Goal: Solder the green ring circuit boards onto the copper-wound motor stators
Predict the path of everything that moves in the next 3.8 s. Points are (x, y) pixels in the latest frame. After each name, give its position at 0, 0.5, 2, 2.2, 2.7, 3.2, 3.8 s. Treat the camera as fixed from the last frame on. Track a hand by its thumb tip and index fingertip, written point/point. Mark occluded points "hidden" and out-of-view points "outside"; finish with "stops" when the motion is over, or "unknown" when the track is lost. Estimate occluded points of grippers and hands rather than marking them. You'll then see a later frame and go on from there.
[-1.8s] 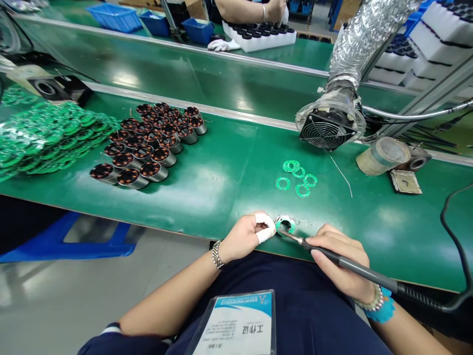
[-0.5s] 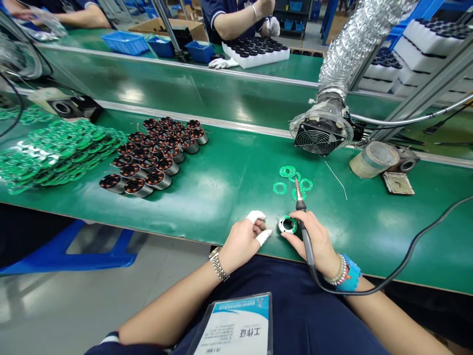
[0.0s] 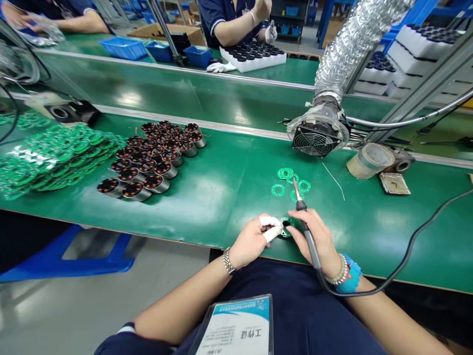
soldering iron: (307, 232) (296, 237) (333, 257) (324, 243) (307, 233) stops
left hand: (284, 230)/(284, 232) (280, 230)/(278, 232) (276, 232)/(275, 234) stops
right hand: (290, 230)/(288, 217) (287, 230)/(278, 222) (314, 250)/(305, 241) (304, 238)/(301, 226) (290, 236)/(291, 220) stops

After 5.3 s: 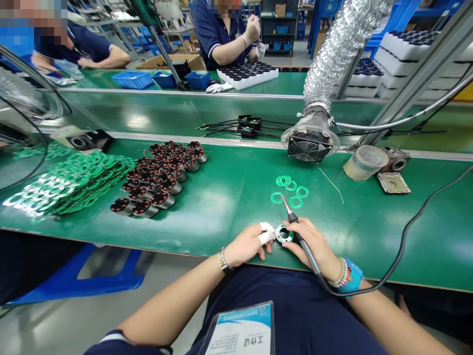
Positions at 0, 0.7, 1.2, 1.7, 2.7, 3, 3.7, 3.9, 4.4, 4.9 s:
soldering iron: (302, 242) (302, 243) (301, 242) (304, 239) (304, 240) (305, 240) (305, 240) (305, 237) (332, 232) (383, 197)
motor stator with green board fitted: (283, 234) (285, 234) (284, 233) (287, 234) (287, 231) (289, 232) (289, 233) (292, 236) (309, 244) (261, 137)
left hand: (275, 234)/(276, 240) (276, 234)/(273, 238) (282, 231)/(276, 227) (280, 228)/(282, 224) (280, 231)/(279, 237) (279, 230)/(277, 234) (287, 226)/(280, 223) (285, 223)/(282, 220) (296, 245)/(290, 223) (268, 151)/(260, 144)
right hand: (287, 243)/(284, 230) (286, 244)/(284, 232) (286, 243)/(284, 232) (289, 241)/(287, 228) (290, 240)/(288, 228) (290, 240)/(288, 229) (291, 238)/(288, 227) (291, 239)/(290, 226) (316, 224)/(316, 213) (361, 185)/(367, 176)

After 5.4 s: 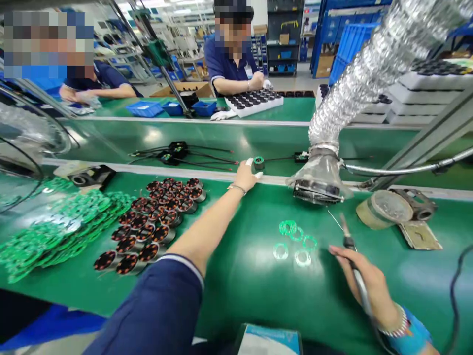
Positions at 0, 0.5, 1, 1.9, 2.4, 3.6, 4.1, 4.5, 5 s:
soldering iron: (354, 266) (321, 300) (330, 323) (315, 332) (334, 339) (354, 343) (358, 342) (358, 343) (351, 337)
motor stator with green board fitted: (258, 165) (214, 214) stops
copper-wound motor stator: (153, 253) (138, 262) (179, 258) (272, 312) (269, 326) (268, 326) (268, 325) (268, 325) (280, 311)
green ring circuit board: (302, 258) (305, 277) (308, 301) (295, 314) (297, 313) (297, 311) (297, 311) (297, 311) (313, 308)
left hand: (261, 176)/(252, 161) (147, 261)/(134, 247) (180, 268)/(183, 260) (279, 340)/(279, 309) (277, 350)/(283, 324) (272, 341)/(280, 319) (272, 341)/(280, 319) (272, 342)/(280, 320) (288, 340)/(289, 304)
right hand: (340, 265)/(337, 255) (307, 292)/(297, 280) (320, 321)/(305, 310) (298, 317)/(293, 307) (313, 326)/(306, 319) (329, 338)/(320, 330) (332, 337)/(323, 330) (332, 338)/(325, 331) (323, 321)/(317, 312)

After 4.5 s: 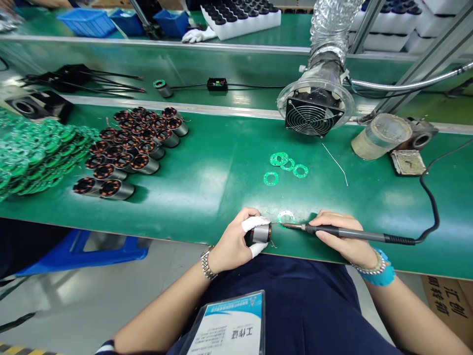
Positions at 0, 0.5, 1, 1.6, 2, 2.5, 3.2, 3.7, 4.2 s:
soldering iron: (338, 232) (334, 226) (325, 214) (299, 214) (292, 211) (303, 205) (302, 204) (303, 204) (302, 223)
copper-wound motor stator: (259, 233) (271, 222) (272, 218) (266, 218) (268, 219) stops
green ring circuit board: (286, 219) (301, 215) (295, 210) (279, 209) (273, 217) stops
left hand: (263, 241)/(270, 223) (277, 237)/(279, 212) (280, 230)/(272, 206) (280, 229)/(273, 205) (276, 229)/(272, 208) (272, 230)/(273, 222) (273, 230)/(273, 222) (273, 230)/(273, 222) (256, 223)/(257, 209)
right hand: (316, 232)/(310, 228) (309, 219)/(304, 212) (296, 218)/(301, 195) (276, 220)/(278, 196) (271, 232)/(267, 207) (284, 207)/(279, 192) (284, 208)/(280, 192) (280, 206)/(275, 190) (284, 223)/(279, 207)

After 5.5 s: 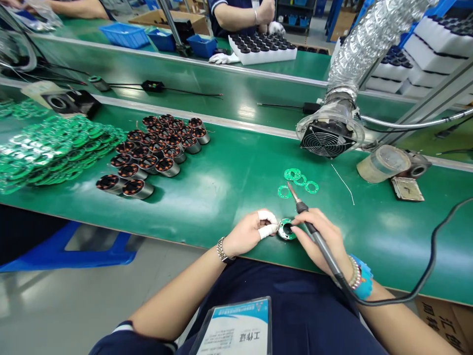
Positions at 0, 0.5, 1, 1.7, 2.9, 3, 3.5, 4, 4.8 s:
soldering iron: (317, 238) (339, 252) (338, 251) (308, 236) (313, 243) (327, 248) (341, 260) (337, 253) (308, 239)
left hand: (281, 229)/(277, 231) (278, 229)/(275, 230) (278, 230)/(276, 231) (280, 233)/(279, 234) (284, 235)/(279, 238) (283, 234)/(279, 237) (281, 234)/(277, 237) (282, 235)/(277, 236) (273, 244)/(274, 249)
right hand: (295, 230)/(291, 224) (317, 246)/(308, 240) (316, 245)/(308, 236) (290, 239)/(287, 221) (296, 235)/(289, 226) (305, 238)/(297, 231) (316, 252)/(306, 247) (313, 247)/(304, 236) (292, 238)/(289, 224)

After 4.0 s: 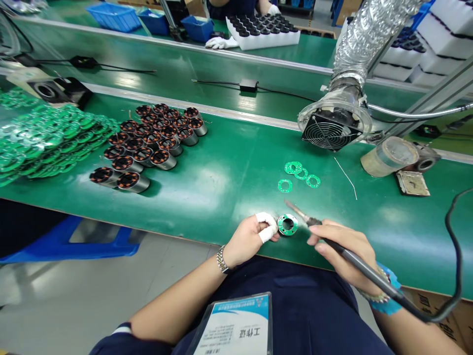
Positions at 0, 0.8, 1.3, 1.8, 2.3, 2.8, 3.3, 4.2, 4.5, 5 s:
soldering iron: (340, 249) (309, 234) (310, 235) (302, 236) (303, 238) (337, 259) (343, 266) (425, 197) (320, 234) (312, 225)
left hand: (282, 229)/(277, 231) (273, 239)/(274, 244) (274, 236)/(281, 233) (280, 227)/(279, 232) (277, 230)/(278, 234) (279, 231)/(277, 233) (279, 231)/(278, 233) (279, 232)/(278, 234) (285, 240)/(278, 229) (279, 226)/(280, 228)
right hand: (314, 243)/(305, 232) (292, 233)/(290, 218) (292, 233)/(289, 216) (289, 228)/(281, 224) (288, 229)/(281, 222) (315, 251)/(307, 238) (319, 257)/(307, 249) (411, 189)/(407, 173) (301, 239)/(303, 218) (291, 227)/(290, 212)

